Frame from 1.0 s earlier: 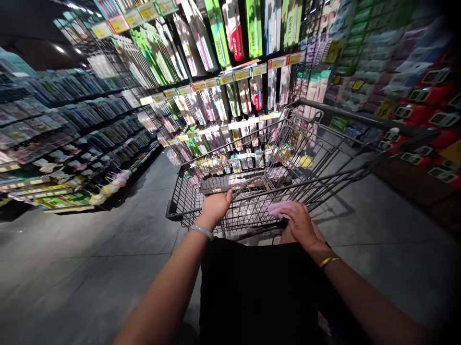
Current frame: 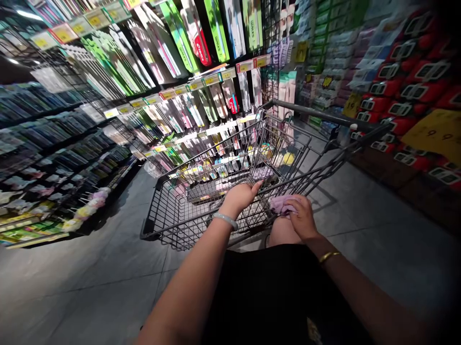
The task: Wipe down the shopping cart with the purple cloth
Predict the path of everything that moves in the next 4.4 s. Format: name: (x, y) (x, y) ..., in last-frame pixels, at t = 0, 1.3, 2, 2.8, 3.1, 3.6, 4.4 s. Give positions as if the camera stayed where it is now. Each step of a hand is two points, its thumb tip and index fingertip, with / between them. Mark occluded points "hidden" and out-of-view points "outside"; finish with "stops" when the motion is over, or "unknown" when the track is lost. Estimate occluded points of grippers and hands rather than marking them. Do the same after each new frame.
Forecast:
purple cloth: (283, 204) (301, 176) (326, 156) (288, 180) (293, 185) (271, 194) (264, 191)
black wire shopping cart: (236, 187) (230, 190) (224, 193) (211, 199) (206, 200) (205, 212) (210, 221)
left hand: (263, 181)/(252, 199) (261, 182)/(251, 200) (259, 182)/(250, 199) (234, 191)/(226, 209) (222, 199)/(215, 215) (262, 203)/(253, 210) (268, 233)/(258, 238)
right hand: (295, 208)/(285, 200) (312, 178)/(302, 170) (336, 155)/(321, 155) (292, 184)/(277, 182) (280, 173)/(275, 176) (275, 200)/(265, 203) (276, 192)/(258, 190)

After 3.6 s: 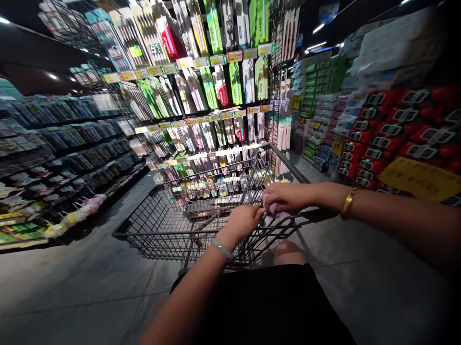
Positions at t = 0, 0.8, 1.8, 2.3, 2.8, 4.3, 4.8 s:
purple cloth: (272, 204) (267, 201) (283, 218) (278, 196) (264, 165) (273, 182) (262, 182)
black wire shopping cart: (218, 216) (222, 223) (230, 219) (227, 221) (224, 220) (226, 222) (224, 227)
left hand: (265, 211)/(257, 219) (269, 234)/(260, 243) (285, 238)/(269, 208) (292, 264)/(272, 220) (294, 273)/(274, 225) (262, 233)/(254, 222) (250, 229)/(246, 221)
right hand: (275, 209)/(267, 211) (276, 203)/(263, 200) (292, 220)/(280, 223) (295, 200)/(281, 201) (270, 164)/(262, 163) (266, 183)/(259, 181) (266, 183)/(265, 186)

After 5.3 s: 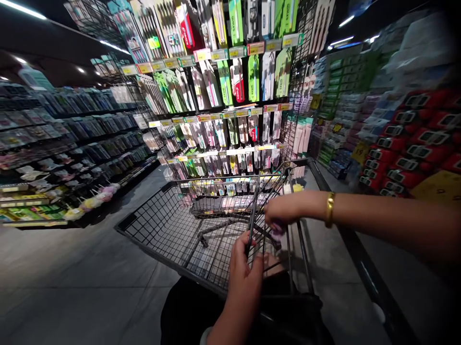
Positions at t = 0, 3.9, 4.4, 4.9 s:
purple cloth: (277, 228) hidden hidden (371, 277)
left hand: (260, 253)/(253, 236) (281, 275)/(288, 259) (290, 276)/(294, 246) outside/(338, 290)

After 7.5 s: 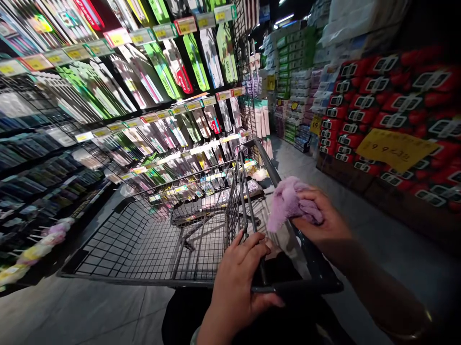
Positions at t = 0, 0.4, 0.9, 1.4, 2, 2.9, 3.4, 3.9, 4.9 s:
purple cloth: (290, 202) (259, 166) (247, 145) (246, 143) (288, 224) (320, 274) (304, 264) (308, 226) (317, 211)
black wire shopping cart: (205, 235) (203, 237) (202, 234) (201, 232) (196, 237) (199, 237) (197, 234) (201, 230) (201, 228)
left hand: (290, 318)/(271, 247) (290, 325)/(270, 252) (292, 323)/(271, 253) (294, 318)/(271, 250) (291, 328)/(270, 253) (290, 306)/(270, 246) (289, 278)/(275, 241) (239, 251)/(228, 254) (265, 238)/(248, 243)
right hand: (291, 213)/(293, 195) (264, 174)/(259, 165) (252, 149)/(251, 139) (252, 147)/(246, 139) (293, 227)/(288, 221) (322, 280)/(307, 263) (315, 281)/(296, 271) (314, 239)/(307, 219) (314, 233)/(310, 217)

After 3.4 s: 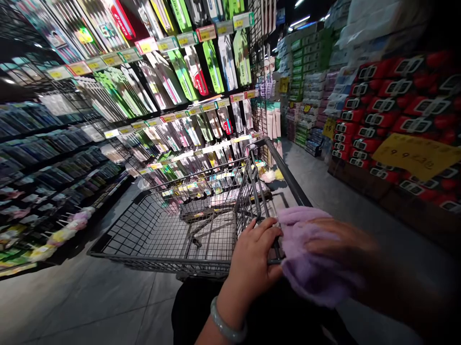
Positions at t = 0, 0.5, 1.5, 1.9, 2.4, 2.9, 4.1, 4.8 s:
purple cloth: (313, 254) (318, 221) (327, 209) (303, 216) (289, 200) (277, 200) (250, 211) (230, 218)
black wire shopping cart: (212, 222) (213, 222) (213, 220) (215, 217) (217, 215) (222, 215) (239, 215) (247, 210)
left hand: (298, 267)/(285, 234) (248, 243)/(237, 247) (274, 233)/(256, 238) (252, 222)/(249, 221) (232, 224)/(222, 233) (240, 221)/(236, 222) (214, 230)/(211, 239) (199, 238)/(198, 252)
right hand: (323, 272)/(306, 257) (323, 234)/(317, 214) (324, 230)/(320, 214) (309, 235)/(289, 230) (282, 224)/(268, 213) (283, 203)/(277, 193) (250, 216)/(251, 210) (231, 223)/(236, 220)

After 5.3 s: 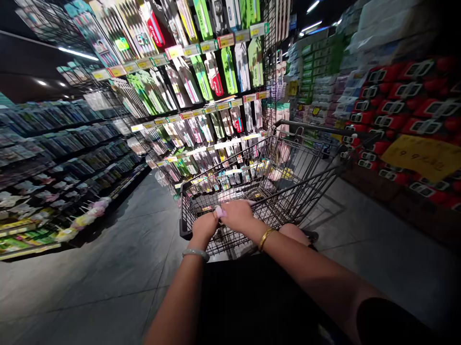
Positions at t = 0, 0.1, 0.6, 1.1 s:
purple cloth: (220, 212) (219, 214) (224, 220) (237, 214)
left hand: (216, 216)/(215, 223) (215, 214)/(215, 220) (221, 205)/(215, 192) (240, 221)/(235, 209)
right hand: (225, 213)/(229, 209) (220, 220)/(222, 213) (223, 224)/(217, 216) (256, 188)/(261, 191)

